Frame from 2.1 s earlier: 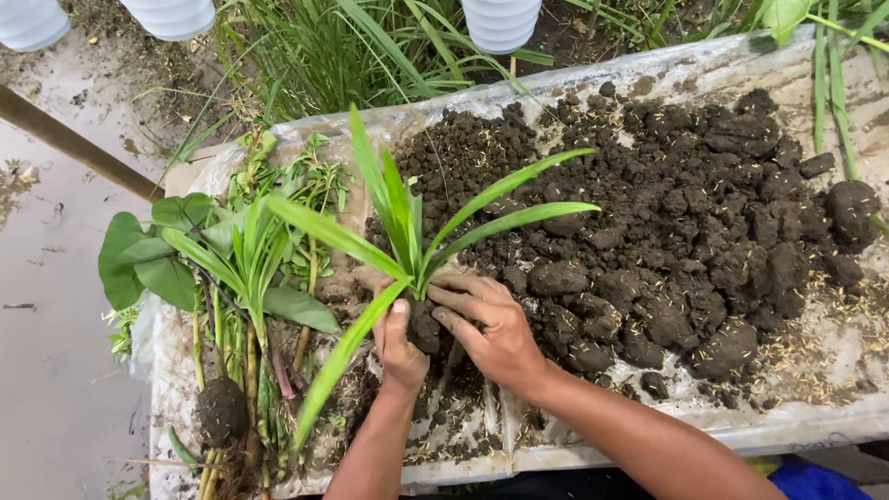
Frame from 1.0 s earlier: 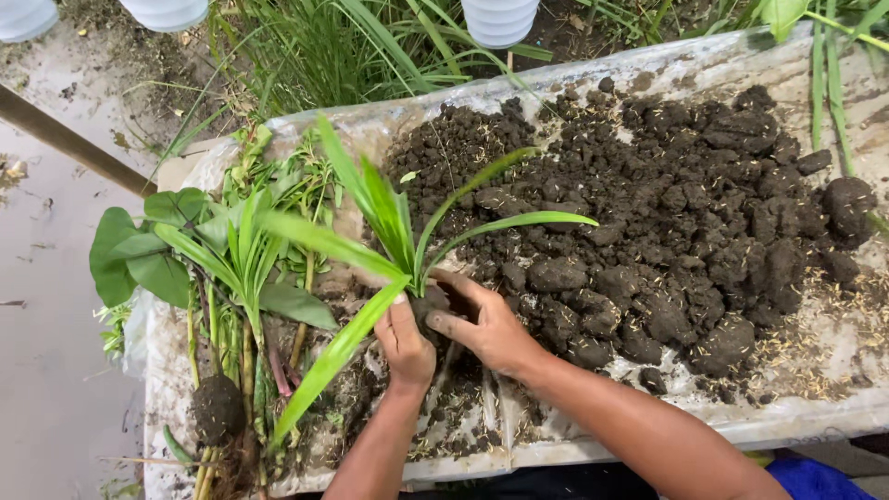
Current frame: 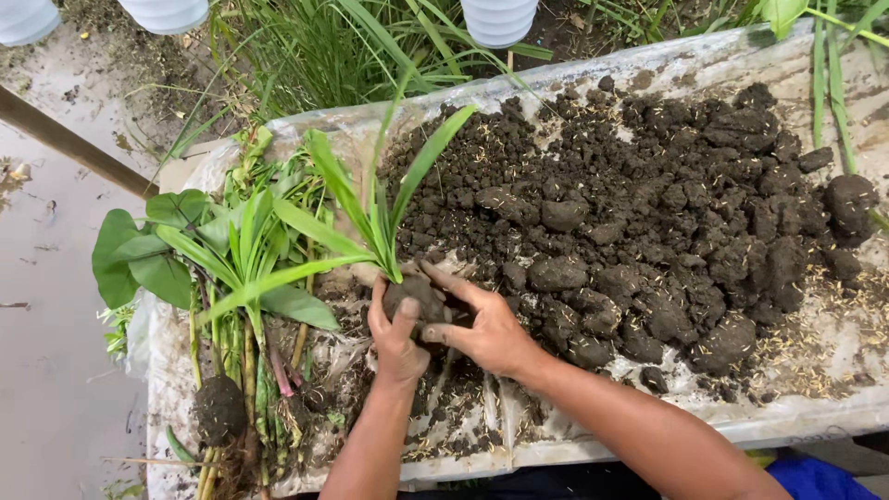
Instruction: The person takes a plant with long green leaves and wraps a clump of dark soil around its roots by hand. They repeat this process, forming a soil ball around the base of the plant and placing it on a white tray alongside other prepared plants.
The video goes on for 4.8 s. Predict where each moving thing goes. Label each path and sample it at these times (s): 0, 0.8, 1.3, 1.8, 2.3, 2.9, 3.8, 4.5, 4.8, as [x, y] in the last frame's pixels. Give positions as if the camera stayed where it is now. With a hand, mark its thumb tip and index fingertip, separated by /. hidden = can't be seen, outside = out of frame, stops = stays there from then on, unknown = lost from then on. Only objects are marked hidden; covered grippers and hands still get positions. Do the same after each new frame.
long-leaved green plant with soil ball: [394, 274] [396, 276] [396, 275] [396, 281] [414, 285] [420, 289] [430, 280] [409, 278] [398, 275]
left hand: [409, 301]/[399, 267] [402, 285]/[412, 278] [378, 268]/[408, 271] [365, 266]/[414, 276] [387, 276]/[425, 285] [399, 275]/[426, 282] [405, 282]/[444, 294] [395, 279]/[431, 279] [360, 276]/[413, 274]
right hand: [420, 336]/[426, 270] [415, 319]/[419, 274] [424, 318]/[428, 281] [416, 348]/[423, 274] [425, 347]/[431, 277] [425, 328]/[429, 280] stops

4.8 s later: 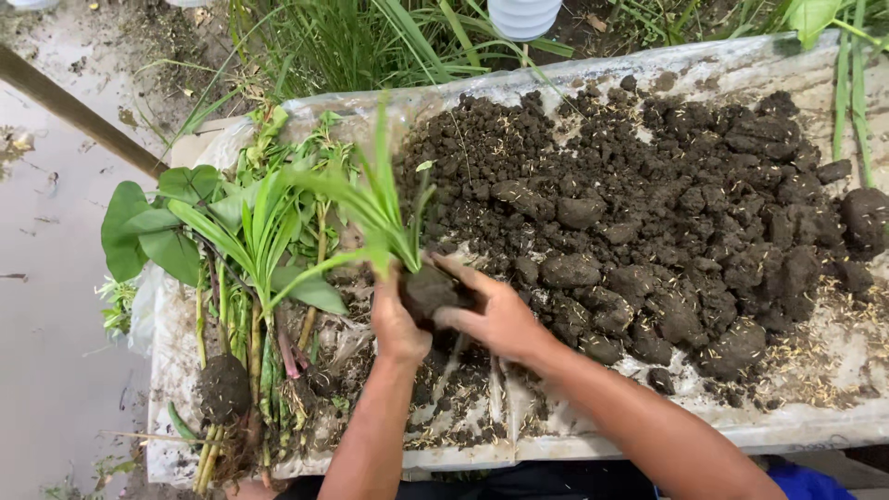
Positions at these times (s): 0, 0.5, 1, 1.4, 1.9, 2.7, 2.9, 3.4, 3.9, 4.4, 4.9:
long-leaved green plant with soil ball: [413, 264] [407, 260] [415, 262] [425, 273] [472, 270] [453, 268] [454, 271] [459, 270] [440, 275] [390, 268] [404, 274]
left hand: [375, 263]/[427, 264] [382, 254]/[421, 259] [397, 254]/[432, 259] [402, 265]/[433, 273] [448, 278]/[448, 243] [440, 259]/[452, 226] [438, 259]/[439, 223] [413, 273]/[426, 232] [414, 264]/[446, 246] [385, 258]/[423, 256] [390, 264]/[412, 262]
right hand: [434, 323]/[440, 264] [429, 326]/[432, 258] [439, 317]/[443, 263] [437, 322]/[446, 266] [463, 291]/[459, 268] [486, 255]/[460, 244] [480, 257]/[468, 232] [463, 289]/[442, 279] [461, 267]/[433, 251] [417, 303]/[420, 253] [423, 303]/[423, 257]

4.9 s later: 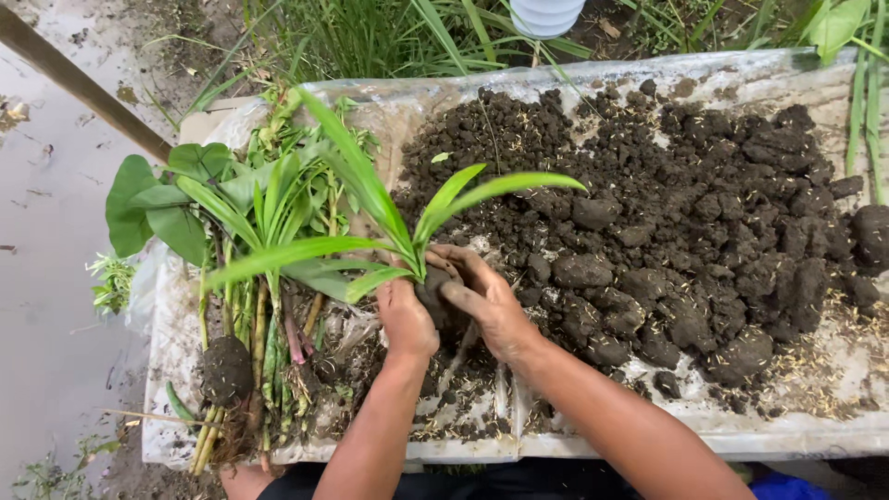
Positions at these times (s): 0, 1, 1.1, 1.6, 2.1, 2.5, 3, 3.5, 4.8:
long-leaved green plant with soil ball: [418, 267] [410, 264] [408, 264] [425, 269] [422, 266] [412, 261] [403, 260] [402, 257] [407, 254]
left hand: [403, 256]/[425, 255] [392, 250]/[421, 260] [390, 253]/[418, 264] [419, 259]/[435, 250] [400, 254]/[407, 242] [405, 257]/[422, 252] [393, 248]/[426, 263] [391, 252]/[426, 267] [377, 252]/[425, 257]
right hand: [438, 296]/[438, 251] [430, 303]/[437, 254] [427, 309]/[436, 255] [437, 293]/[441, 252] [428, 296]/[433, 248] [427, 313]/[431, 252] [424, 339]/[433, 254] [427, 342]/[436, 256] [429, 334]/[436, 262]

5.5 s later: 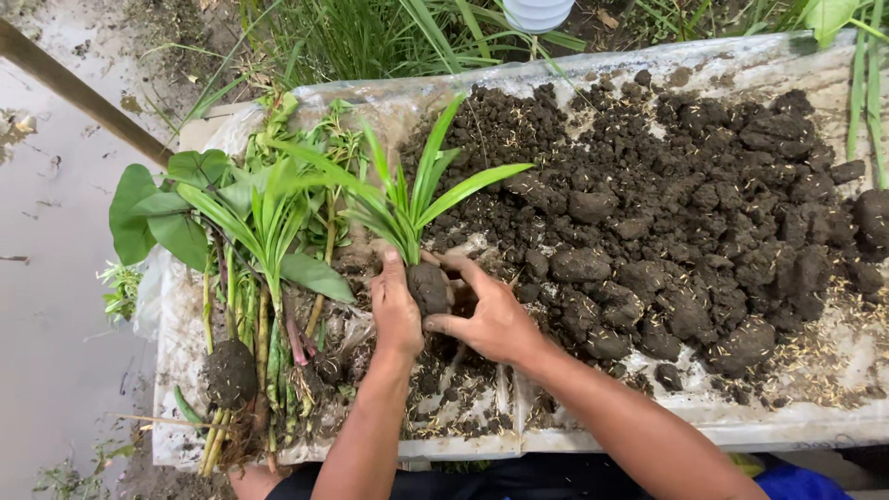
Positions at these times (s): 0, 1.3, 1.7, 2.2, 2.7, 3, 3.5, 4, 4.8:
long-leaved green plant with soil ball: [413, 257] [479, 246] [467, 278] [457, 273] [443, 285] [408, 267] [406, 264] [473, 253] [467, 279]
left hand: [389, 253]/[435, 264] [444, 266]/[424, 224] [465, 291]/[464, 263] [441, 265]/[453, 248] [413, 281]/[444, 269] [387, 253]/[420, 263] [379, 262]/[415, 266] [448, 264]/[431, 242] [447, 259]/[468, 243]
right hand: [424, 330]/[437, 262] [498, 254]/[474, 238] [483, 231]/[448, 263] [474, 234]/[450, 264] [464, 269]/[460, 233] [431, 299]/[432, 254] [425, 298]/[431, 256] [477, 272]/[466, 255] [482, 260]/[465, 241]

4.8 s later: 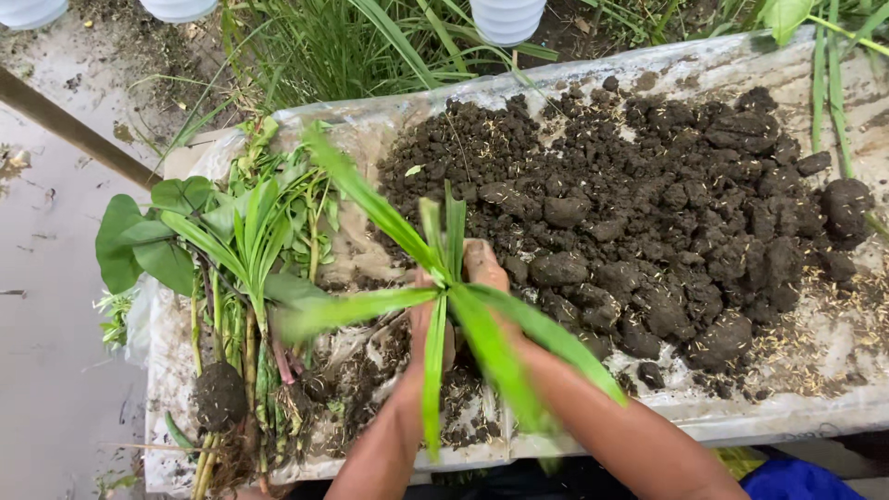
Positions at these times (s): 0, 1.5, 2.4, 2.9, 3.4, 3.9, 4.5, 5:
long-leaved green plant with soil ball: [449, 289] [438, 234] [451, 268] [443, 278] [446, 260] [425, 291] [397, 285] [426, 298]
left hand: [427, 270]/[448, 254] [408, 262]/[393, 230] [443, 292]/[440, 258] [420, 288]/[438, 264] [405, 267]/[436, 241] [418, 271]/[438, 254] [389, 263]/[389, 231] [408, 285]/[394, 248]
right hand: [462, 269]/[445, 252] [443, 260]/[430, 247] [452, 267]/[438, 287] [453, 277]/[450, 270] [468, 273]/[469, 246] [458, 262]/[427, 248] [450, 243]/[406, 241] [442, 281]/[431, 309]

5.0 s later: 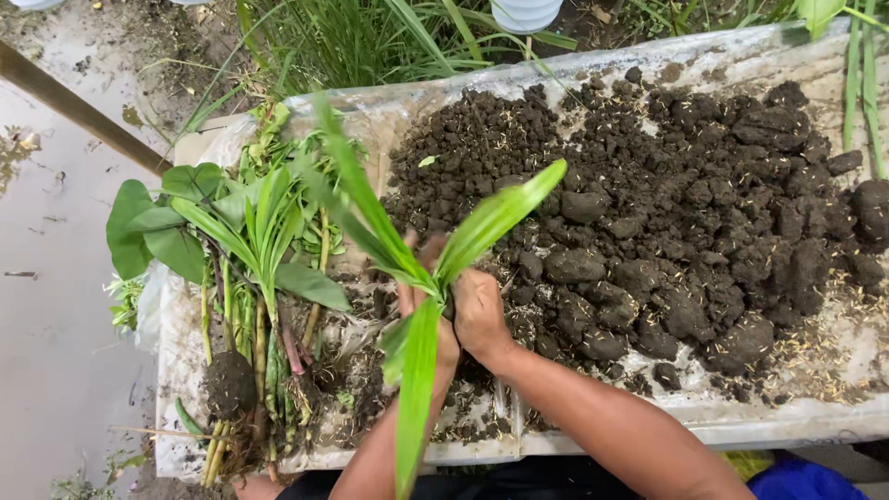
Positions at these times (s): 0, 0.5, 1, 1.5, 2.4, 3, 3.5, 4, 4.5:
long-leaved green plant with soil ball: [439, 290] [435, 282] [429, 282] [436, 284] [428, 280] [440, 261] [442, 263] [455, 265] [460, 282]
left hand: [421, 277]/[407, 239] [409, 262]/[418, 246] [409, 260]/[412, 236] [424, 271]/[425, 239] [414, 257]/[422, 235] [425, 271]/[427, 241] [430, 280]/[436, 244] [441, 287]/[441, 244] [435, 271]/[471, 255]
right hand: [455, 274]/[443, 302] [437, 273]/[410, 266] [421, 298]/[409, 269] [437, 281]/[414, 277] [427, 305]/[416, 265] [427, 288]/[408, 259] [429, 293]/[411, 252] [460, 256]/[431, 260] [449, 278]/[445, 279]

